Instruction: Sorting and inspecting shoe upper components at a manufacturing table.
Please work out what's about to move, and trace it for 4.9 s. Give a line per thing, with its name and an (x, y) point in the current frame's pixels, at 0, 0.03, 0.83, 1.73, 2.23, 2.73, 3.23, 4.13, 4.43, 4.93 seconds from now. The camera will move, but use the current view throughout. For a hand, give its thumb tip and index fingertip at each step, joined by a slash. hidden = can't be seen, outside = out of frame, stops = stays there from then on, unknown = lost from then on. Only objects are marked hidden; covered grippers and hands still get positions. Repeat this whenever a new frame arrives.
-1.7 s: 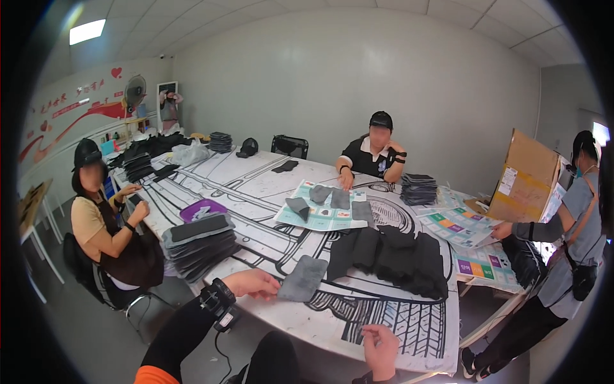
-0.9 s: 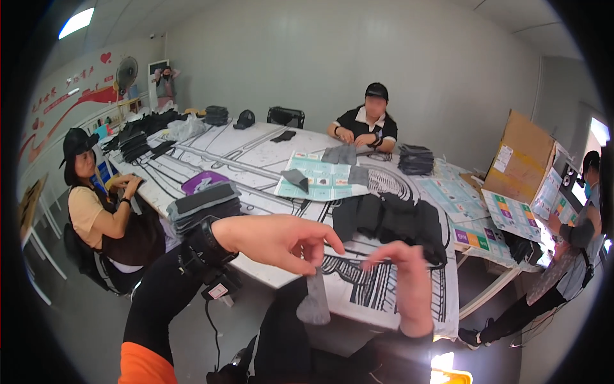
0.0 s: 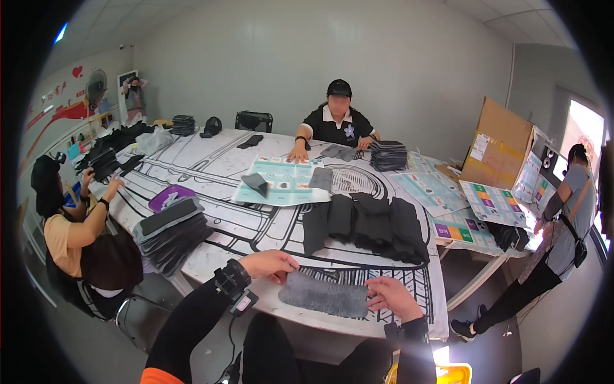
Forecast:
black fabric piece: (316, 228) (316, 228) (316, 228) (275, 213) (335, 303) (332, 294) (322, 283) stops
left hand: (294, 269)/(297, 269) (293, 268)/(297, 269) (303, 249)/(299, 241) (266, 224)/(264, 215) (288, 306)/(287, 298) (298, 311)/(290, 312) (290, 304)/(284, 301) stops
right hand: (372, 287)/(365, 287) (373, 287)/(367, 287) (417, 278)/(418, 266) (396, 317)/(396, 308) (365, 313)/(376, 299) (364, 315)/(377, 305) (364, 308)/(364, 305) stops

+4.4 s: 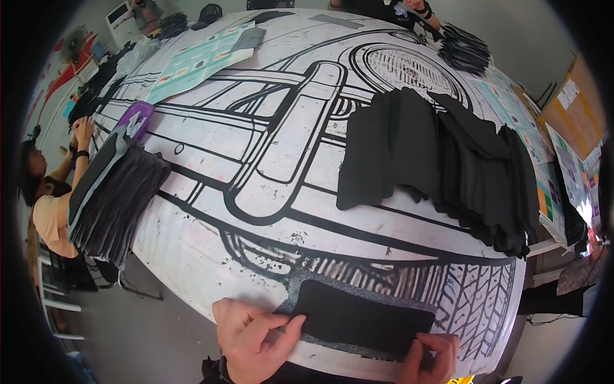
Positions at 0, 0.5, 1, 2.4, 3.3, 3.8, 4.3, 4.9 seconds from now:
black fabric piece: (363, 320) (365, 320) (363, 319) (355, 321) (352, 326) (353, 325) (348, 324) (363, 313)
left hand: (295, 317)/(283, 322) (297, 318)/(285, 322) (297, 318)/(284, 322) (288, 316)/(276, 324) (286, 314)/(277, 322) (288, 314)/(277, 322) (283, 316)/(270, 318) (344, 344)/(351, 307)
right hand: (420, 337)/(422, 334) (423, 337)/(425, 333) (424, 336)/(425, 332) (411, 339)/(434, 328) (410, 346)/(437, 333) (410, 346)/(434, 335) (427, 360)/(445, 348) (373, 349)/(397, 322)

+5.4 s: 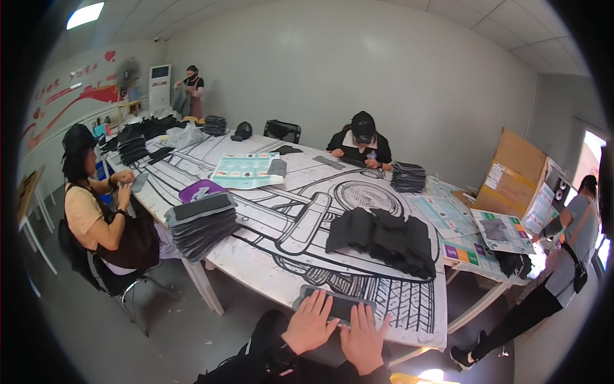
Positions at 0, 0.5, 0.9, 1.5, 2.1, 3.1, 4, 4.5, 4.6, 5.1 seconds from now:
gray fabric piece: (338, 299) (338, 299) (338, 299) (338, 299) (316, 322) (195, 210) stops
black fabric piece: (340, 308) (340, 308) (340, 308) (340, 308) (316, 322) (196, 209) stops
left hand: (338, 319)/(331, 297) (333, 321)/(331, 299) (327, 319)/(330, 299) (340, 323)/(328, 299) (292, 315)/(300, 322) (185, 197)/(170, 181) (312, 282)/(311, 276) (309, 271)/(309, 276) stops
right hand: (344, 326)/(357, 309) (338, 325)/(354, 310) (333, 327)/(346, 310) (344, 331)/(352, 308) (337, 331)/(337, 313) (381, 306)/(384, 298) (400, 294)/(396, 287) (394, 302)/(391, 298) stops

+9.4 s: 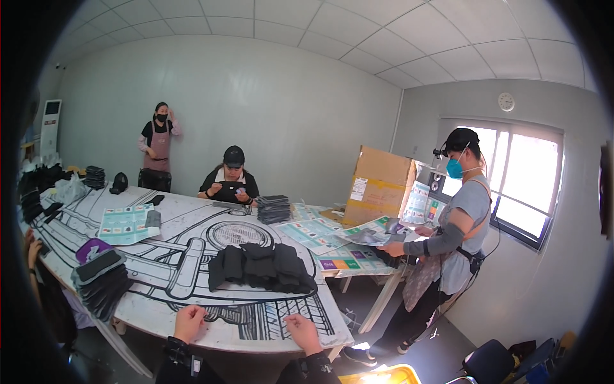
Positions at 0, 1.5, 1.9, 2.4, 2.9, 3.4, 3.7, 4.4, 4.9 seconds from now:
gray fabric piece: hidden (193, 249) (194, 247) (188, 245) (213, 226) (246, 330) (248, 344) (235, 323) (241, 324)
left hand: (202, 310)/(205, 315) (196, 279)/(190, 274) (200, 247)/(188, 245) (204, 244)/(196, 236) (199, 221)/(203, 209) (243, 306)/(255, 290) (239, 323)/(256, 309) (202, 304)/(209, 309) (206, 315)/(202, 308)
right hand: (288, 321)/(286, 319) (296, 324)/(293, 324) (290, 327)/(288, 327) (286, 326)/(284, 325) (281, 323)/(281, 322) (284, 321)/(254, 326) (276, 337)/(261, 330) (266, 324)/(268, 318) (274, 323)/(281, 314)

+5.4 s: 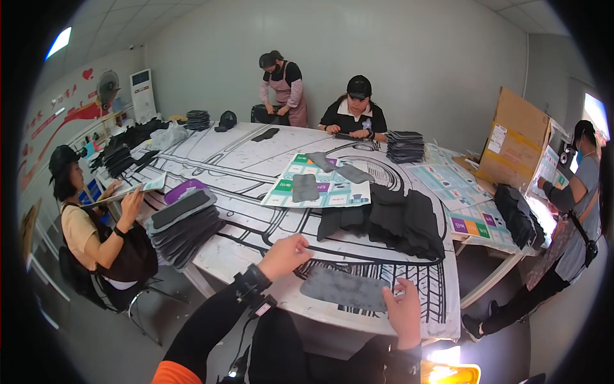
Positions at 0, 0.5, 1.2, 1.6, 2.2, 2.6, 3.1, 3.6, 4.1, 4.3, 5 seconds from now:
gray fabric piece: (345, 289) (344, 275) stops
black fabric piece: (328, 224) (328, 221) (329, 284) (344, 302) (353, 292) (347, 293) (347, 290) (346, 290) (347, 292) (350, 291) (345, 294)
left hand: (312, 256)/(306, 247) (325, 231)/(324, 223) (281, 265)/(284, 257) (305, 307)/(306, 305) (314, 299)/(306, 297) (311, 300)/(305, 293) (308, 297)/(304, 291) (307, 296)/(303, 291) (310, 296)/(306, 292) (311, 296)/(306, 291) (305, 297)/(301, 294)
right hand: (386, 292)/(399, 281) (403, 292)/(406, 288) (371, 305)/(384, 283) (377, 314)/(386, 304) (388, 309)/(390, 299) (388, 308)/(387, 301) (385, 305)/(385, 299) (384, 305)/(383, 298) (387, 306)/(386, 301) (386, 307)/(388, 301) (381, 313)/(394, 305)

